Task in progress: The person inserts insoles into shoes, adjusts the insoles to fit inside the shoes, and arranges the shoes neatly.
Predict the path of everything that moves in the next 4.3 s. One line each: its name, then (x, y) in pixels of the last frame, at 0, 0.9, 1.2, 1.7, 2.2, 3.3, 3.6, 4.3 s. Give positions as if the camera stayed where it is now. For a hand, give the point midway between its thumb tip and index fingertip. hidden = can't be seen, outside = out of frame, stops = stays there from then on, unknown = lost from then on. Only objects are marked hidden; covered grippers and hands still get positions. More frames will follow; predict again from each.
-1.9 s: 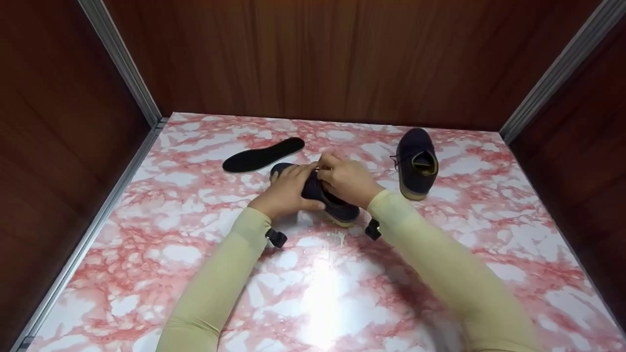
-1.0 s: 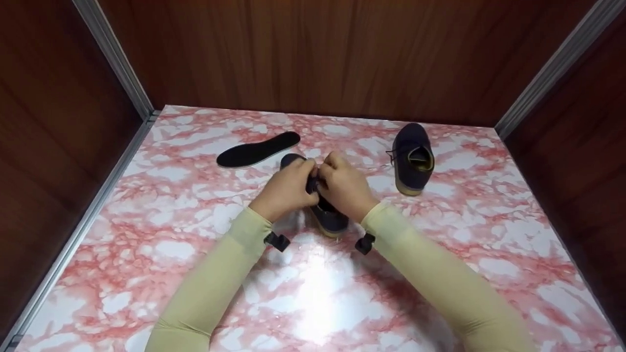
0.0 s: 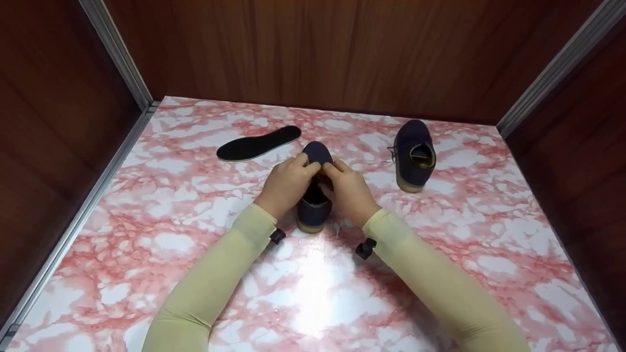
navy shoe with tan sole: (314, 188) (315, 187) (315, 187) (320, 176) (320, 181) (348, 151) (351, 149) (354, 150)
left hand: (321, 166) (313, 165) (315, 170) (318, 158) (320, 163) (255, 159) stops
right hand: (323, 173) (324, 176) (328, 170) (334, 159) (331, 173) (358, 165) (366, 164) (406, 148)

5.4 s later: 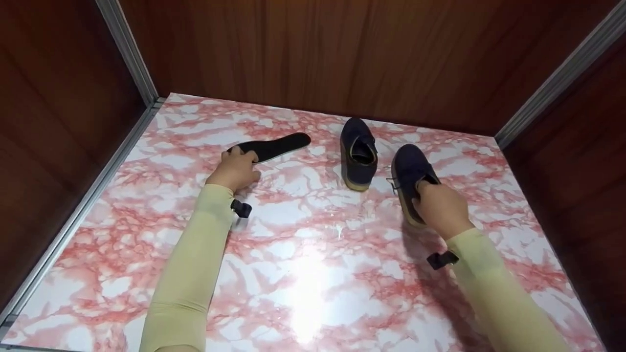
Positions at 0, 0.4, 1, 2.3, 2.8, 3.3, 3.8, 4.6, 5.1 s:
navy shoe with tan sole: (414, 183) (411, 196) (407, 219) (370, 229) (345, 209) (329, 196) (327, 189) (325, 188) (322, 185)
left hand: (263, 165) (263, 165) (263, 165) (262, 164) (264, 167) (311, 175) (314, 177) (313, 174) (260, 154)
right hand: (421, 195) (424, 217) (435, 246) (403, 253) (374, 229) (347, 211) (351, 189) (351, 192) (351, 196)

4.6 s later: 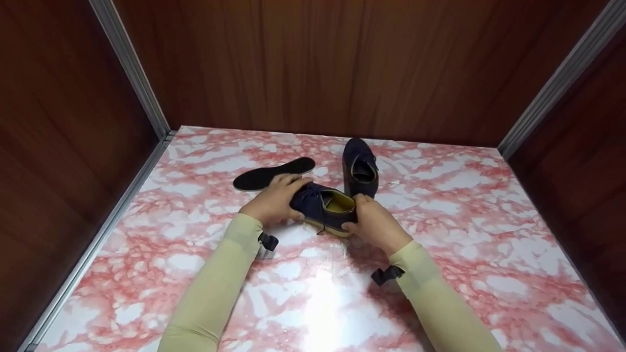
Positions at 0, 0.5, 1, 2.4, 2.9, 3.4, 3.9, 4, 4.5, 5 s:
black insole: (274, 173) (276, 172) (267, 171) (347, 197) (355, 199) (378, 193) (388, 199) (388, 200) (393, 200) (403, 203)
left hand: (315, 194) (265, 178) (254, 177) (330, 186) (335, 192) (335, 195) (333, 208) (334, 209) (344, 213) (346, 203)
right hand: (353, 211) (354, 214) (366, 200) (355, 197) (355, 199) (375, 190) (379, 197) (379, 197) (383, 200) (393, 201)

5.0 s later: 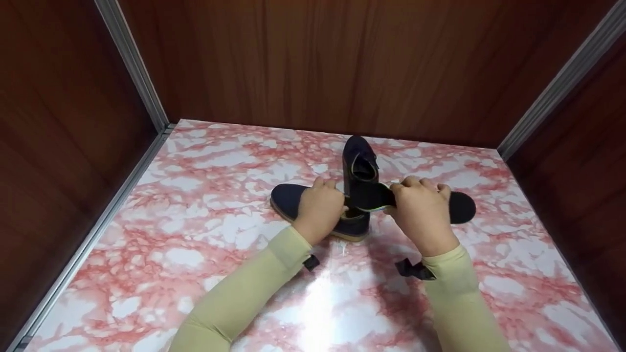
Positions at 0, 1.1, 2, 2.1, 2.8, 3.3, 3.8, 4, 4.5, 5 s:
black insole: (403, 201) (398, 205) (376, 207) (367, 207) (366, 209) (362, 208) stops
left hand: (346, 201) (336, 191) (341, 202) stops
right hand: (393, 200) (383, 207) (362, 207) (359, 206) (384, 213) (375, 209) stops

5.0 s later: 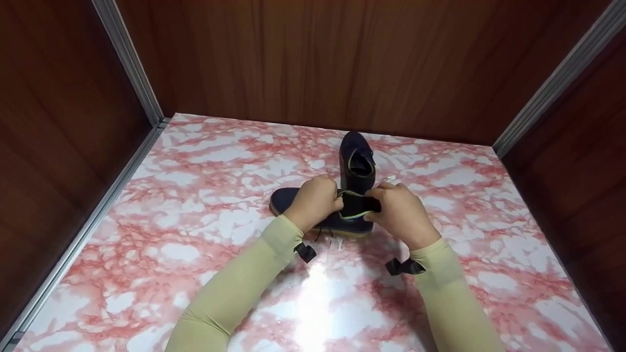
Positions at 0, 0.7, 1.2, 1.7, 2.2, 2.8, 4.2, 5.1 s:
right hand: (372, 205) (386, 210) (380, 213) (368, 211) (369, 209) (380, 212) (370, 210) (358, 214)

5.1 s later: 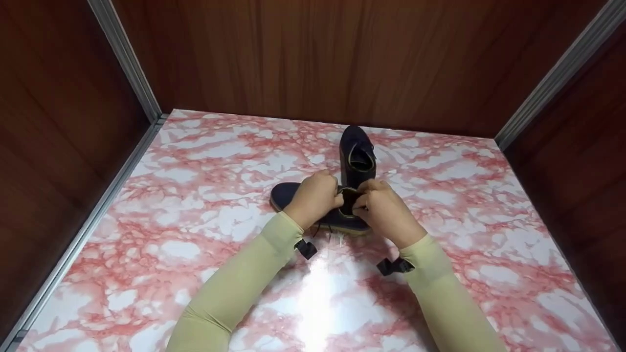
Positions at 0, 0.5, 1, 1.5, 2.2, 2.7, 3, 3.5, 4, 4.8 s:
navy shoe with tan sole: (323, 211) (322, 211) (323, 211) (324, 209) (324, 210) (326, 210) (334, 212) (336, 209) stops
left hand: (339, 196) (338, 195) (338, 194) (339, 194) (338, 194) (343, 194) (350, 193) (349, 199) (349, 186) (346, 191)
right hand: (358, 209) (366, 212) (361, 222) (360, 223) (366, 223) (346, 223) (353, 194) (356, 192) (355, 190) (347, 189)

